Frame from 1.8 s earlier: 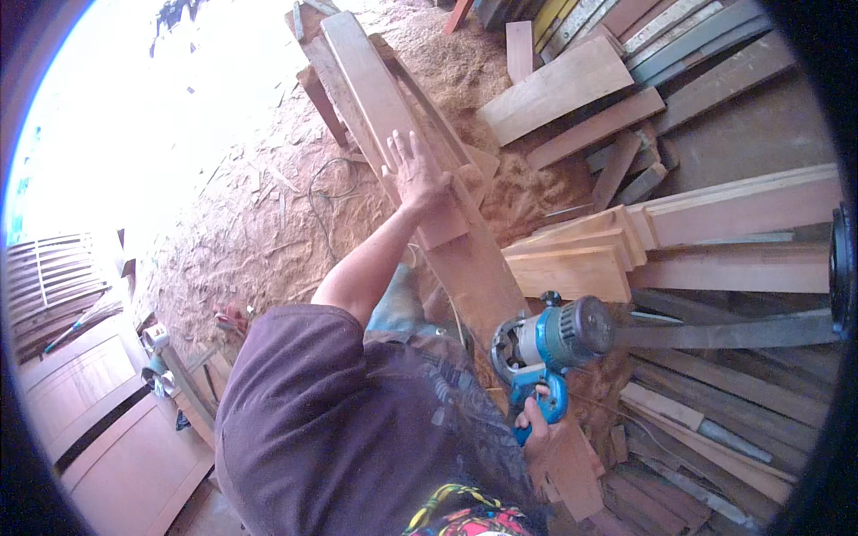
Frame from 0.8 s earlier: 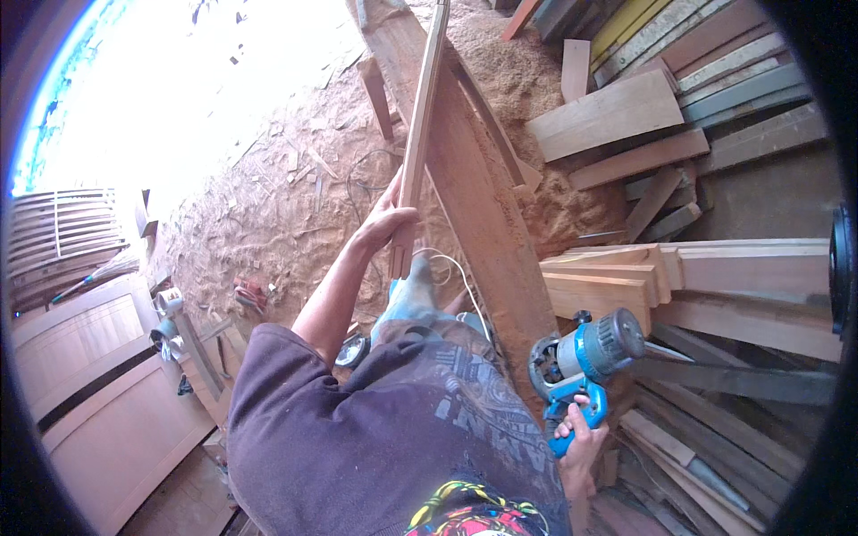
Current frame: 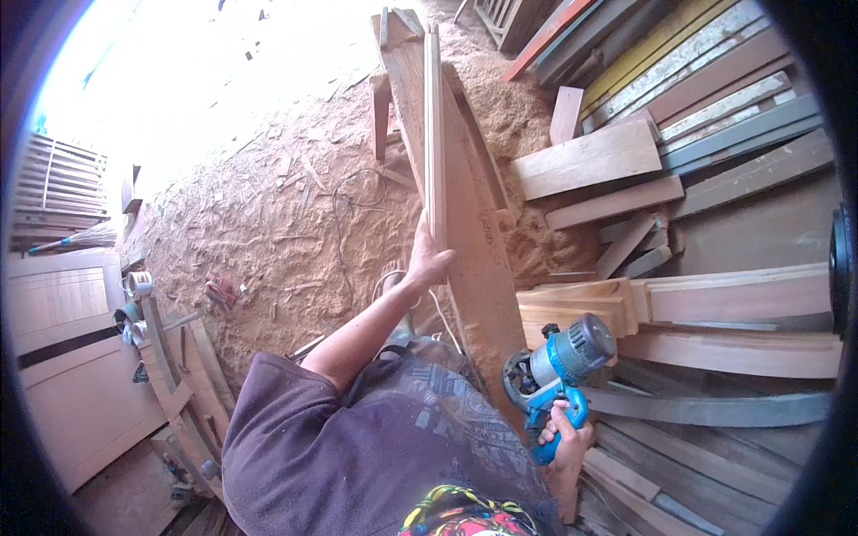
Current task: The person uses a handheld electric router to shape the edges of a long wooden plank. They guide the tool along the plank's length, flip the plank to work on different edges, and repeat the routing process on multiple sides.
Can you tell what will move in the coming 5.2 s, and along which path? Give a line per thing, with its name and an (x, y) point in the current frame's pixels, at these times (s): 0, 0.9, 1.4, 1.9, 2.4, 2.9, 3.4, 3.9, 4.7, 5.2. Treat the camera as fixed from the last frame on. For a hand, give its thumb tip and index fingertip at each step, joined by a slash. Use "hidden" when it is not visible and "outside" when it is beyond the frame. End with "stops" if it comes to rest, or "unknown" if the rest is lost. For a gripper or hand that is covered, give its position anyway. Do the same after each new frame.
blue and silver electric router: (558, 363) (557, 362) (558, 359) (557, 359) (540, 379) (561, 304) (493, 47) (451, 12) (460, 31) (461, 35)
long narrow wooden plank: (434, 143) (436, 135) (436, 145) (448, 167) (447, 174) (459, 155) (464, 155) (456, 157) stops
left hand: (448, 251)/(426, 206) (450, 285)/(420, 232) (459, 250)/(419, 204) (451, 224)/(408, 180) (481, 213)/(446, 168) (467, 155)/(431, 125) (437, 90)/(417, 74) (438, 94)/(418, 73) (441, 58)/(410, 56) (444, 66)/(404, 55)
right hand: (556, 408)/(558, 403) (555, 401)/(555, 397) (551, 406)/(552, 400) (544, 410)/(547, 403) (517, 434)/(526, 423) (542, 359)/(547, 352) (494, 79)/(499, 79) (453, 40)/(456, 41) (458, 70)/(461, 68) (460, 77)/(461, 77)

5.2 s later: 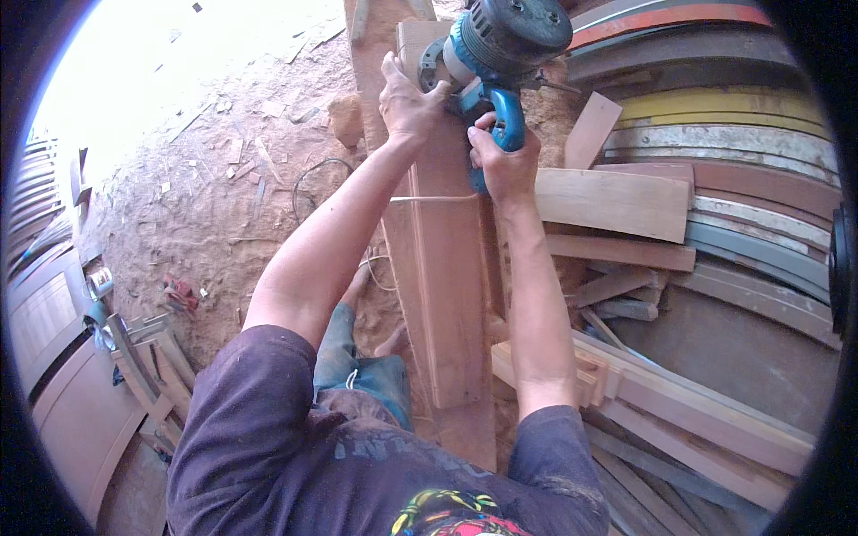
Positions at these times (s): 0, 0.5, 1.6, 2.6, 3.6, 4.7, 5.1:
blue and silver electric router: (491, 48) (495, 75) (503, 201) (499, 338) (500, 390) (499, 367) (500, 352)
left hand: (448, 85)/(385, 56) (447, 107)/(377, 72) (451, 222)/(392, 185) (457, 351)/(405, 315) (435, 272)/(401, 236) (431, 284)/(403, 249) (430, 294)/(404, 258)
right hand: (473, 130)/(474, 129) (475, 158)/(478, 156) (480, 279)/(482, 279) (477, 388)/(479, 389) (477, 434)/(481, 434) (473, 419)/(478, 418) (473, 408)/(479, 407)

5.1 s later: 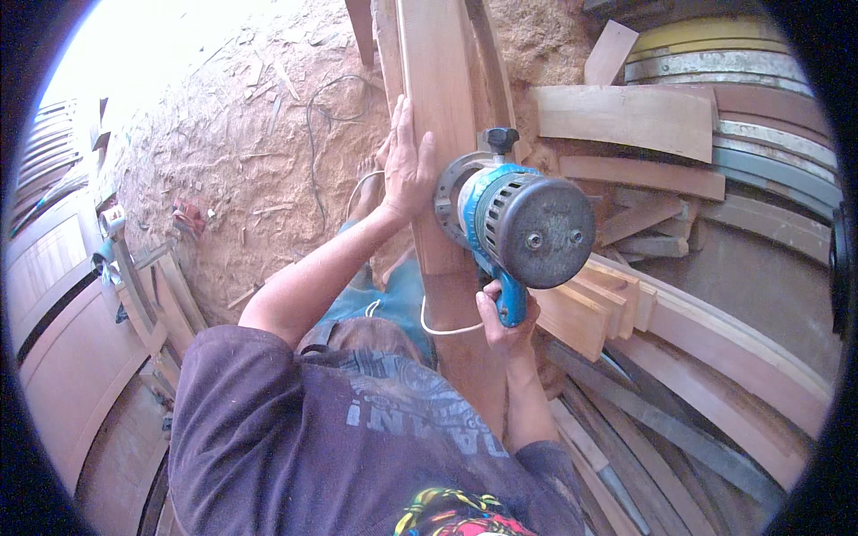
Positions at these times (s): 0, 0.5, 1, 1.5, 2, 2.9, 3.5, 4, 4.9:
blue and silver electric router: (513, 220) (510, 188) (511, 160) (509, 134) (510, 94) (503, 33) outside outside outside
left hand: (430, 138)/(404, 100) (405, 120)/(393, 94) outside outside outside outside outside outside outside
right hand: (480, 295)/(488, 292) (479, 264)/(484, 263) (477, 231)/(481, 227) (475, 201)/(482, 191) (475, 158)/(482, 149) (470, 88)/(478, 81) (463, 24)/(469, 18) outside outside

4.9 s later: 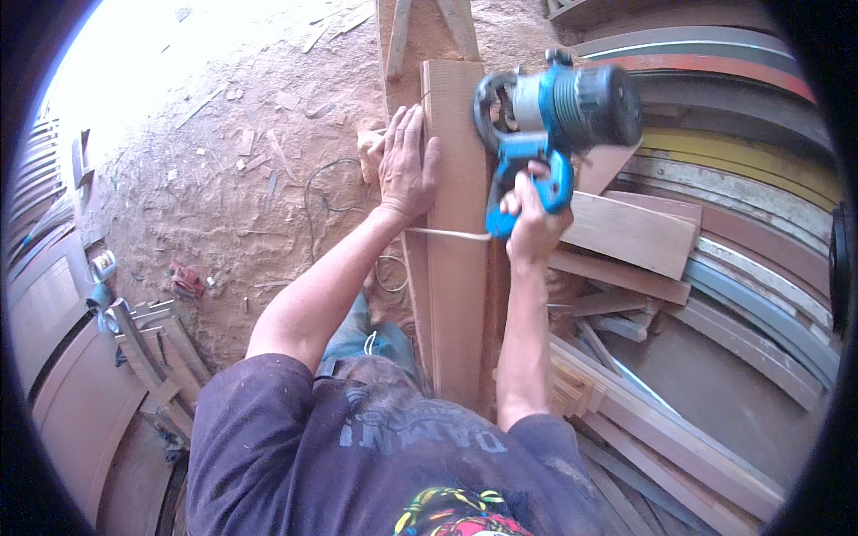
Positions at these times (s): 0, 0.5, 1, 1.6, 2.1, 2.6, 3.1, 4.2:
blue and silver electric router: (552, 121) (538, 419) (515, 416) (493, 394) (495, 367) (507, 298) (521, 181) (554, 114)
long narrow wooden plank: (456, 241) (456, 241) (456, 241) (456, 241) (456, 241) (456, 241) (456, 241) (441, 226)
left hand: (436, 143)/(418, 109) (395, 114)/(376, 89) (443, 259)/(413, 223) (447, 281)/(419, 247) (442, 289)/(418, 257) (436, 145)/(413, 114) (432, 161)/(414, 128) (426, 167)/(411, 133)
right hand: (523, 177)/(530, 167) (508, 447)/(518, 438) (478, 458)/(488, 447) (470, 431)/(477, 431) (471, 413)/(477, 411) (477, 358)/(485, 356) (487, 261)/(495, 258) (518, 177)/(527, 168)

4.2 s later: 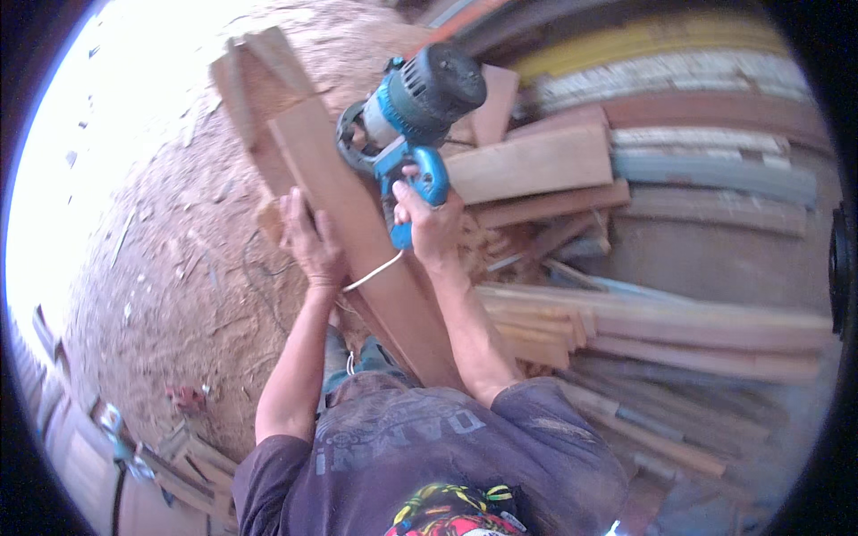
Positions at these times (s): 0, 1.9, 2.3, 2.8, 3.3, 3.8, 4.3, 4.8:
blue and silver electric router: (409, 114) (516, 429) (520, 429) (519, 431) (516, 429) (514, 429) (505, 428) (492, 445)
long narrow wooden plank: (365, 255) (348, 309) (335, 311) (326, 311) (360, 354) (387, 372) (482, 338) (491, 277)
left hand: (323, 214)/(298, 191) (347, 361)/(383, 364) (345, 362)/(376, 377) (332, 365)/(373, 379) (347, 382)/(391, 372) (366, 413)/(368, 395) (447, 342)/(448, 347) (497, 273)/(479, 278)
right hand: (400, 189)/(407, 176) (513, 458)/(512, 450) (517, 459)/(516, 451) (517, 459)/(517, 451) (512, 458)/(512, 449) (502, 460)/(505, 454) (492, 465)/(493, 458) (479, 477)/(478, 474)

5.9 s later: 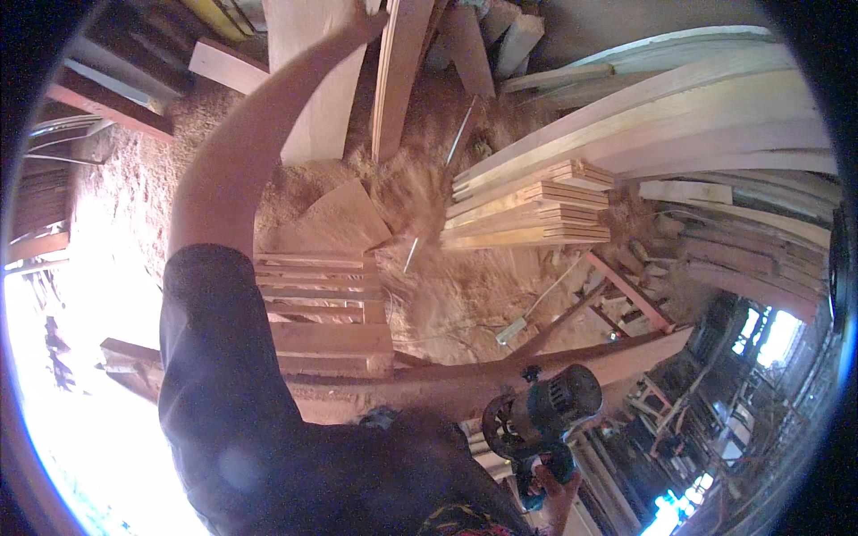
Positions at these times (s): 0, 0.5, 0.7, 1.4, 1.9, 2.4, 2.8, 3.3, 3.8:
blue and silver electric router: (542, 413) (539, 423) (545, 414) (547, 404) (542, 401) (553, 395) (554, 401) (549, 413) (543, 402)
long narrow wooden plank: (402, 60) (414, 83) stops
wide wooden board: (316, 80) (316, 80) (310, 90) (281, 220) (265, 377) (310, 362) (310, 318) (321, 321) (295, 381)
left hand: (383, 15)/outside outside outside (244, 271)/(253, 238) (297, 471)/(304, 458) (358, 443)/(337, 436) (305, 422)/(262, 422) (337, 427)/(333, 415) (365, 479)/(357, 469)
right hand: (537, 469)/(545, 460) (531, 479)/(541, 467) (542, 469)/(550, 454) (555, 449)/(554, 443) (562, 433)/(562, 425) (574, 425)/(573, 412) (570, 432)/(569, 419) (568, 441)/(571, 427) (568, 426)/(568, 414)

